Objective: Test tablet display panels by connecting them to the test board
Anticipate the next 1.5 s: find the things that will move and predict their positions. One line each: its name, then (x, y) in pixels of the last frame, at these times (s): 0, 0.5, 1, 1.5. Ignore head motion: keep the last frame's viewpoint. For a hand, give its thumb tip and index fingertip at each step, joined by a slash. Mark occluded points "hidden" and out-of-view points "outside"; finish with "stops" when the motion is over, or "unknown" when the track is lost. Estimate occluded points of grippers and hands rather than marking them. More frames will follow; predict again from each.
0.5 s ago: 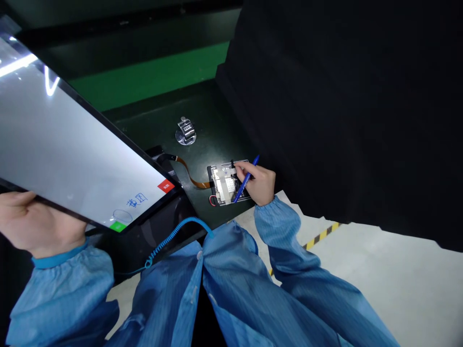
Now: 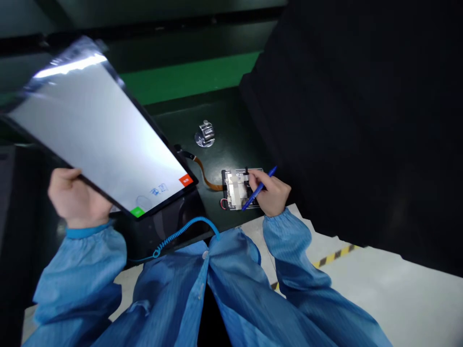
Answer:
tablet display panel: (105, 135) (132, 264) (156, 233) (161, 221)
blue pen: (260, 188) (217, 176) (231, 164) (240, 181)
right hand: (251, 174)/(246, 172) (193, 167)/(185, 166) (203, 163)/(215, 154) (206, 177)/(220, 170)

